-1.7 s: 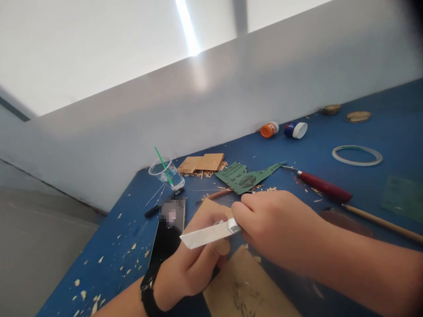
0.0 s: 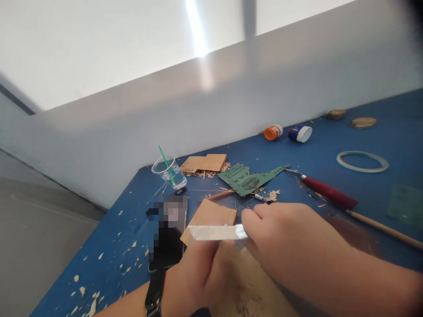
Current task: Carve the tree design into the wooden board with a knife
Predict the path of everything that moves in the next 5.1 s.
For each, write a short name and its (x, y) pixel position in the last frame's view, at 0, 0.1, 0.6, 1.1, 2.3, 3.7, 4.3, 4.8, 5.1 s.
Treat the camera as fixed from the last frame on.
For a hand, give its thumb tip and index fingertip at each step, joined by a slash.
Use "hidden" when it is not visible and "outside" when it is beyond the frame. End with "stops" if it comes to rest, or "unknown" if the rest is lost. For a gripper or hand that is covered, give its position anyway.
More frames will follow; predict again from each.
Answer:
left hand: (232, 241)/(233, 259) (233, 241)/(237, 255) (233, 240)/(244, 242) (233, 238)/(235, 261) (229, 243)/(235, 259) (224, 244)/(233, 232) (228, 245)/(238, 236) unknown
right hand: (267, 240)/(258, 244) (264, 236)/(258, 241) (255, 232)/(258, 237) (267, 242)/(258, 248) (259, 235)/(260, 241) (255, 240)/(259, 249) (267, 247)/(262, 254) (248, 225)/(256, 233) (250, 226)/(257, 232)

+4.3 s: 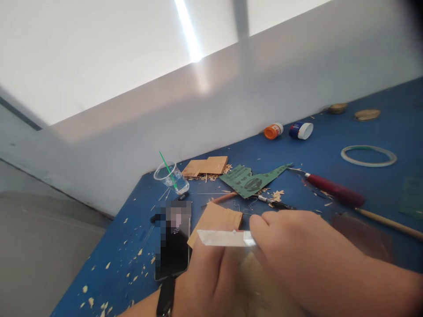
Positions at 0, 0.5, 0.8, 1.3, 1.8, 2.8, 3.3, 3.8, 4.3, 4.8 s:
red-handled utility knife: (247, 239) (247, 231) (247, 234) (246, 228) (248, 232) (252, 214) (254, 217) (252, 227) (247, 250) (244, 262)
small white glue bottle: hidden hidden hidden hidden hidden (234, 253) (229, 265) (224, 244) (233, 245) (232, 258)
right hand: (274, 251)/(269, 258) (253, 229)/(261, 237) (255, 229)/(262, 236) (259, 230)/(263, 237) (253, 227)/(261, 231) (239, 231)/(263, 225) (248, 221)/(263, 230) (253, 227)/(263, 244) (266, 244)/(262, 260) (258, 242)/(268, 266)

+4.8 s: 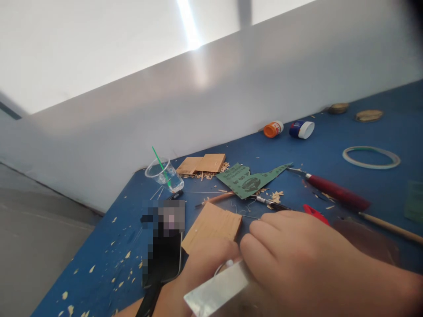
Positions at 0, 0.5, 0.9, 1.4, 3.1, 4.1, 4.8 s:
red-handled utility knife: (241, 275) (241, 272) (241, 272) (236, 274) (242, 242) (258, 202) (297, 223)
small white glue bottle: (227, 265) hidden hidden hidden hidden (220, 300) (230, 263)
left hand: (230, 283)/(232, 273) (234, 279)/(248, 281) (236, 274)/(245, 284) (237, 280)/(234, 291) unknown
right hand: (257, 251)/(267, 280) (260, 263)/(263, 283) (248, 270)/(263, 281) (254, 263)/(263, 280) (263, 253)/(263, 263) (274, 212)/(260, 210) (250, 252)/(249, 255)

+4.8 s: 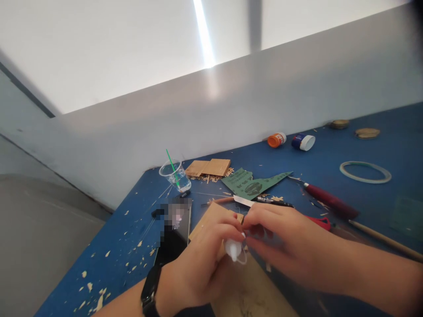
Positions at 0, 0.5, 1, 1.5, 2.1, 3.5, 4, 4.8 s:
red-handled utility knife: (259, 205) (259, 205) (259, 205) (259, 205) (259, 205) (279, 198) (280, 189) (293, 193)
small white glue bottle: (233, 249) (235, 253) (227, 248) (214, 248) (239, 241) (224, 185) (215, 183) (220, 189)
wooden board with tree design: (248, 291) (248, 291) (248, 291) outside (259, 284) stops
left hand: (229, 258)/(246, 245) (237, 268)/(235, 248) (231, 264)/(235, 245) (224, 264)/(219, 239) (263, 262)/(242, 234) (230, 185)/(227, 178) (223, 183)/(220, 177) (210, 191)/(206, 191)
right hand: (250, 242)/(250, 243) (252, 252)/(252, 249) (267, 294)/(262, 266) outside/(245, 287) (256, 268)/(244, 230) (274, 206)/(274, 197) (276, 196)/(274, 186) (256, 215)/(257, 211)

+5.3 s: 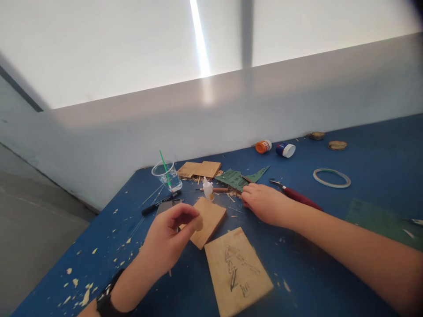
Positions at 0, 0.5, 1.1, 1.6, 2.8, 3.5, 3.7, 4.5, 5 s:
wooden board with tree design: (237, 269) (237, 269) (238, 272) (252, 261) (247, 271) (248, 272) (248, 276) stops
left hand: (201, 219)/(200, 218) (205, 230)/(209, 230) outside/(245, 238) outside/(239, 243) (216, 298)/(234, 261) (212, 293)/(236, 279) (206, 300)/(234, 278) (227, 267)/(235, 279) (227, 277)/(239, 273)
right hand: (243, 209)/(240, 200) (245, 219)/(246, 212) (260, 217)/(244, 222) (280, 242)/(272, 253) (269, 241)/(271, 253) (268, 235)/(270, 245) (253, 253)/(258, 261) (242, 259)/(242, 269) (246, 260)/(250, 271)

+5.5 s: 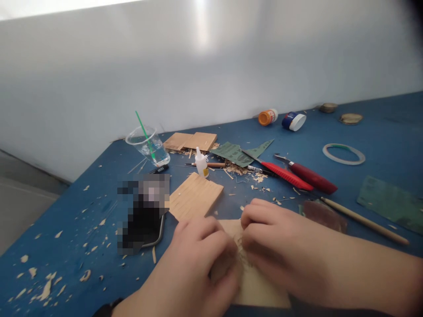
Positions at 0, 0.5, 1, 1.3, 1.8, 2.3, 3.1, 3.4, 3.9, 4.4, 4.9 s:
thin metal wire: hidden hidden (250, 214) (244, 235) (247, 240) (250, 251) (249, 215) (254, 209) (255, 209) hidden hidden
left hand: (226, 262)/(240, 265) (237, 253)/(246, 259) (229, 254)/(244, 246) (239, 242)/(244, 253) (237, 243)/(245, 246) (224, 251)/(249, 251) (224, 249)/(245, 249) (221, 250)/(241, 250) (223, 247)/(239, 245) (217, 243)/(241, 236) (231, 233)/(233, 232)
right hand: (250, 248)/(259, 264) (256, 238)/(258, 247) (263, 224)/(264, 229) (245, 240)/(249, 244) (252, 245)/(257, 251) (256, 256)/(258, 261) (254, 256)/(249, 262) (252, 252)/(248, 264) (249, 248)/(245, 260) (251, 231)/(249, 241) (250, 234)/(242, 236)

